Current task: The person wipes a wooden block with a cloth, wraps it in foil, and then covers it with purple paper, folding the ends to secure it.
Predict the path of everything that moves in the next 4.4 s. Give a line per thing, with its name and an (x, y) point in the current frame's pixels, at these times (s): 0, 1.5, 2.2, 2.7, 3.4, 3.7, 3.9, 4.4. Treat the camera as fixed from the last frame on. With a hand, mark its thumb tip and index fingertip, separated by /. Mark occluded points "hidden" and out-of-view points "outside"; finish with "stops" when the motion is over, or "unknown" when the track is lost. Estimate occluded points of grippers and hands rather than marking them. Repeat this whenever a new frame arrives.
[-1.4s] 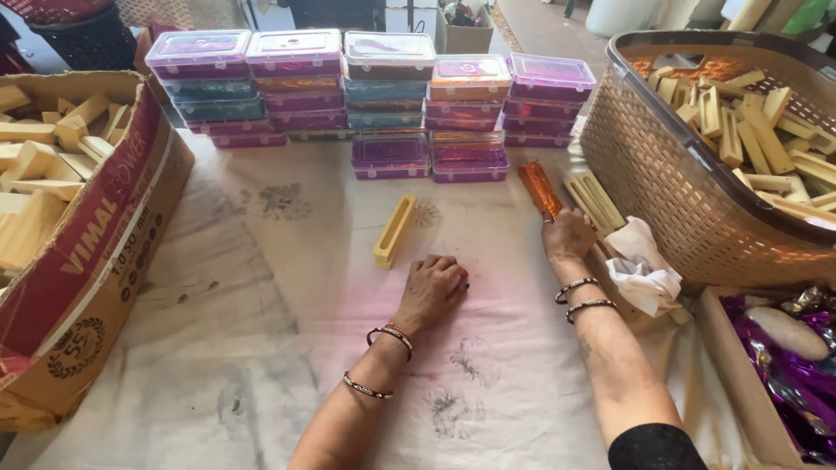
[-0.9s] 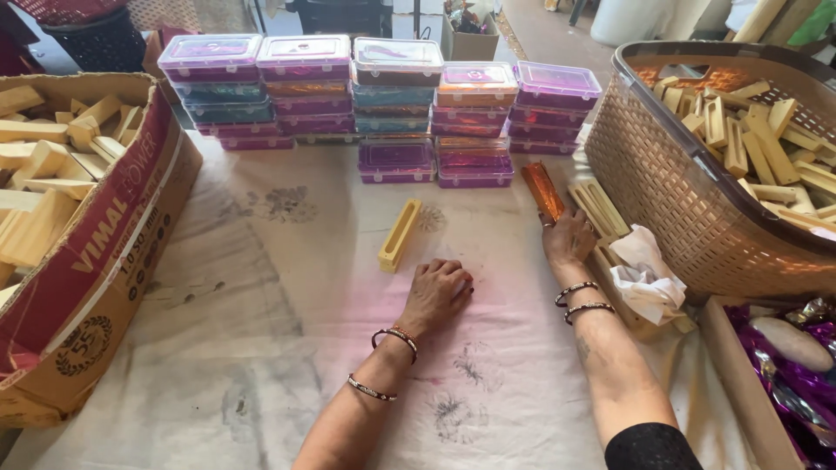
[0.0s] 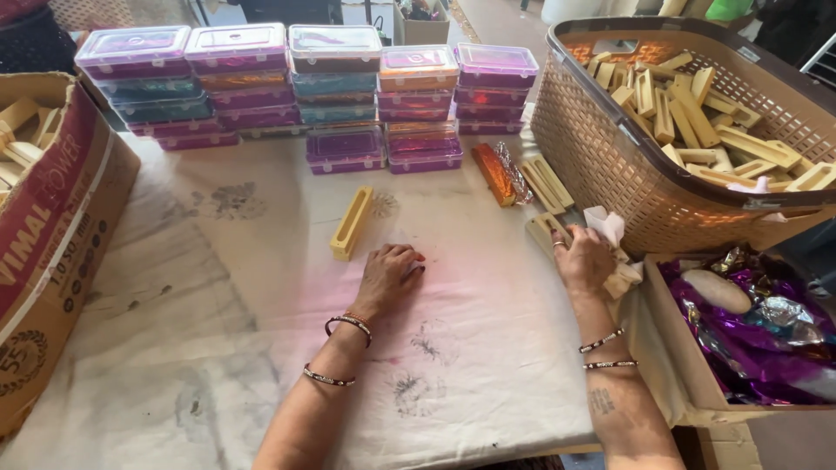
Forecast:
slotted wooden block: (351, 222) (450, 262) (460, 270) (463, 276) (469, 278) (466, 277) (451, 259) (437, 255)
slotted wooden block: (549, 240) (462, 248) (460, 257) (463, 265) (468, 265) (463, 262) (447, 246) (437, 244)
white cloth: (614, 248) (614, 248) (614, 248) (614, 248) (614, 248) (613, 245) (641, 254) (462, 259)
left hand: (420, 271)/(420, 262) (429, 273)/(418, 239) (435, 272)/(430, 244) (431, 264)/(424, 257) (438, 279)/(435, 255) (434, 276)/(429, 255) (423, 266)/(413, 248) (421, 267)/(410, 249)
right hand: (554, 235)/(569, 229) (489, 260)/(484, 240) (492, 268)/(480, 248) (489, 254)/(492, 253) (566, 229)/(569, 218) (617, 286)/(594, 254) (617, 267)/(616, 263) (463, 270)/(461, 256)

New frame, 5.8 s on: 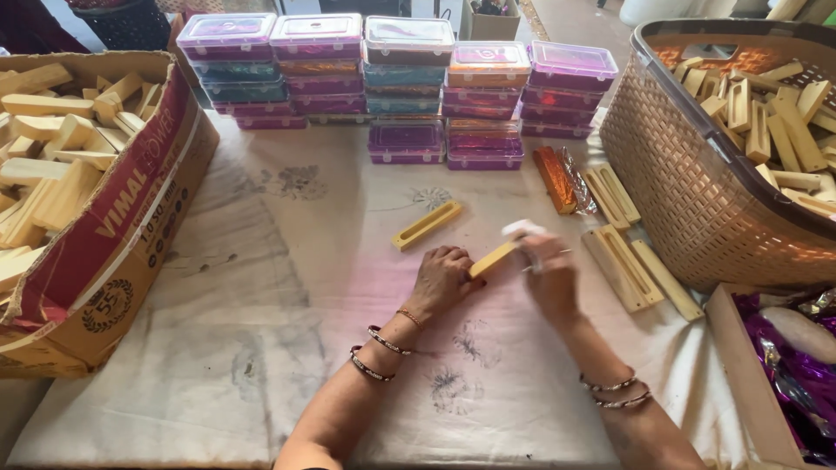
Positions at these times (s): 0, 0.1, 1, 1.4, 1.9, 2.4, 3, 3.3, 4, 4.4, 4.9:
white cloth: (525, 236) (483, 250) (532, 251) (483, 254) (522, 237) (528, 245) (514, 247) (524, 235) (498, 240) (537, 239) (517, 250)
left hand: (482, 283)/(471, 271) (480, 282)/(471, 270) (480, 272)/(477, 254) (485, 294)/(475, 254) (479, 275)/(475, 267) (484, 276)/(475, 268) (483, 291)/(466, 275) (480, 270)/(468, 275) (486, 293)/(472, 267) (481, 279)/(467, 270) (474, 270)/(466, 254)
right hand: (520, 250)/(525, 240) (487, 270)/(484, 252) (528, 253)/(533, 237) (496, 271)/(486, 250) (532, 253)/(528, 233) (535, 260)/(536, 244) (524, 264)/(516, 246) (534, 249)/(529, 236) (504, 268)/(500, 249) (546, 247)/(544, 231) (523, 278)/(512, 245)

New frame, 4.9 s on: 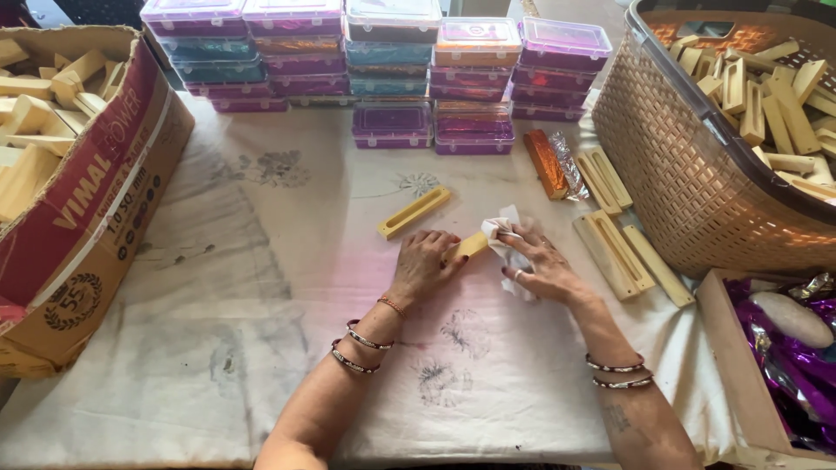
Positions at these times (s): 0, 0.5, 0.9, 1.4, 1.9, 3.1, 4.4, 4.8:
slotted wooden block: (481, 242) (485, 253) (483, 256) (491, 251) (486, 255) (483, 249) (483, 252) (485, 258)
white cloth: (506, 238) (526, 223) (504, 233) (478, 243) (502, 220) (521, 217) (510, 217) (505, 233)
left hand: (463, 258)/(455, 242) (469, 274)/(458, 253) (469, 278)/(454, 258) (461, 252)/(458, 249) (470, 279)/(459, 256) (463, 268)/(456, 245) (469, 272)/(455, 253) (469, 275)/(456, 256)
right hand: (512, 265)/(501, 232) (524, 242)/(528, 225) (505, 259)/(505, 234) (481, 259)/(479, 243) (512, 244)/(506, 224) (526, 238)/(526, 219) (515, 240)/(512, 222) (511, 250)/(509, 227)

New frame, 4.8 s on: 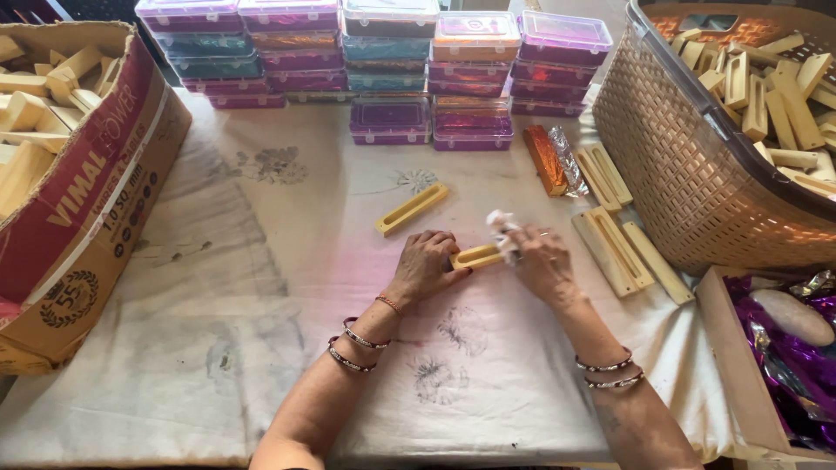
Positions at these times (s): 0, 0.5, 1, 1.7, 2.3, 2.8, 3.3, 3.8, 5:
slotted wooden block: (411, 209) (411, 209) (411, 209) (411, 209) (411, 209) (411, 209) (411, 209) (409, 209) (474, 256)
slotted wooden block: (483, 256) (486, 249) (491, 252) (491, 248) (490, 246) (486, 245) (475, 238) (438, 216) (433, 215)
white cloth: (503, 231) (477, 239) (474, 237) (476, 235) (474, 234) (524, 211) (522, 221) (522, 224) (497, 220)
left hand: (467, 273)/(454, 255) (458, 246)/(455, 244) (470, 281)/(455, 253) (457, 251)/(453, 249) (465, 270)/(452, 244) (457, 252)/(454, 252) (455, 256)/(447, 235) (408, 226)/(402, 226) (468, 271)/(463, 254)
right hand: (509, 248)/(508, 225) (488, 253)/(483, 237) (484, 257)/(484, 239) (489, 258)/(474, 238) (494, 256)/(478, 241) (535, 231)/(528, 217) (529, 241)/(523, 224) (534, 245)/(523, 225) (511, 245)/(497, 235)

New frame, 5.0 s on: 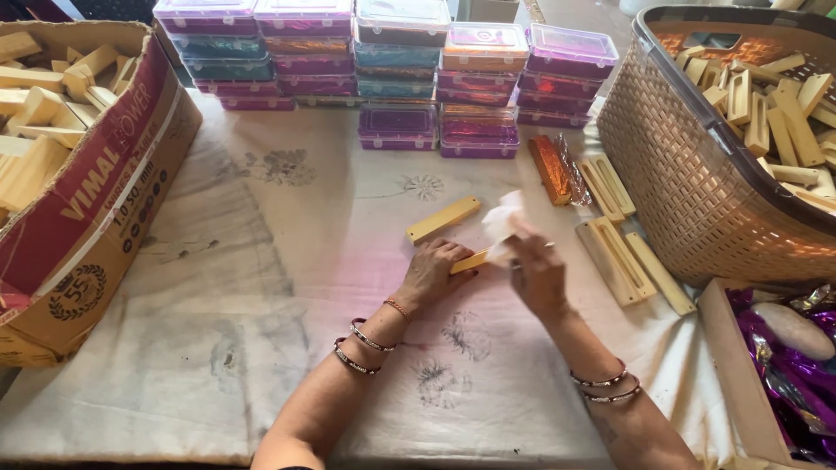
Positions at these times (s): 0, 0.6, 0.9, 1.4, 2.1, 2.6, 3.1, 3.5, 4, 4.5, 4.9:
slotted wooden block: (481, 258) (492, 257) (489, 259) (498, 255) (503, 256) (500, 255) (500, 257) (502, 248) (492, 248) stops
white cloth: (504, 223) (519, 218) (497, 238) (475, 239) (472, 246) (516, 216) (535, 230) (474, 248) (538, 228) (492, 235) (514, 216)
left hand: (474, 273)/(469, 256) (466, 255)/(466, 251) (466, 259)/(465, 250) (469, 276)/(462, 249) (462, 259)/(458, 241) (473, 281)/(463, 255) (474, 278)/(462, 259) (464, 265)/(457, 264) (454, 252)/(455, 243) (466, 269)/(458, 246) (465, 257)/(456, 257)
right hand: (517, 249)/(504, 238) (533, 246)/(520, 223) (506, 258)/(499, 238) (505, 258)/(487, 241) (494, 257)/(478, 247) (531, 240)/(526, 217) (533, 246)/(538, 225) (490, 264)/(482, 247) (543, 240)/(543, 223) (494, 260)/(490, 236) (532, 236)/(523, 216)

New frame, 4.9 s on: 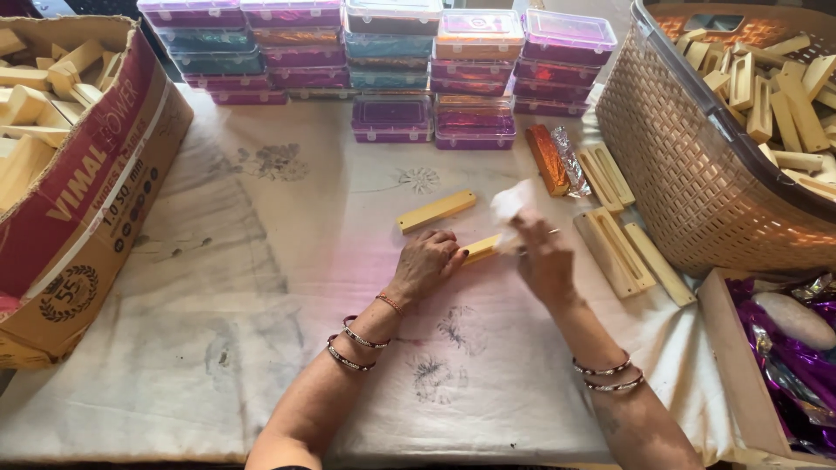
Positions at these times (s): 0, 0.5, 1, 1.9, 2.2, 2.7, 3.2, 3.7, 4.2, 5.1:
white cloth: (512, 211) (534, 222) (482, 232) (527, 221) (470, 240) (537, 206) (510, 224) (480, 235) (471, 230) (534, 235)
left hand: (463, 253)/(454, 253) (456, 243)/(452, 241) (471, 273)/(454, 252) (465, 259)/(457, 250) (472, 277)/(454, 248) (464, 257)/(457, 257) (457, 248)/(457, 241) (461, 263)/(454, 241) (456, 248)/(448, 247) (456, 244)/(455, 234)
right hand: (530, 231)/(521, 211) (537, 233)/(538, 215) (485, 262)/(482, 230) (521, 238)/(530, 218) (482, 256)/(478, 234) (530, 231)/(539, 208) (516, 245)/(515, 226) (482, 260)/(479, 243) (492, 245)/(486, 236) (544, 225)/(550, 203)

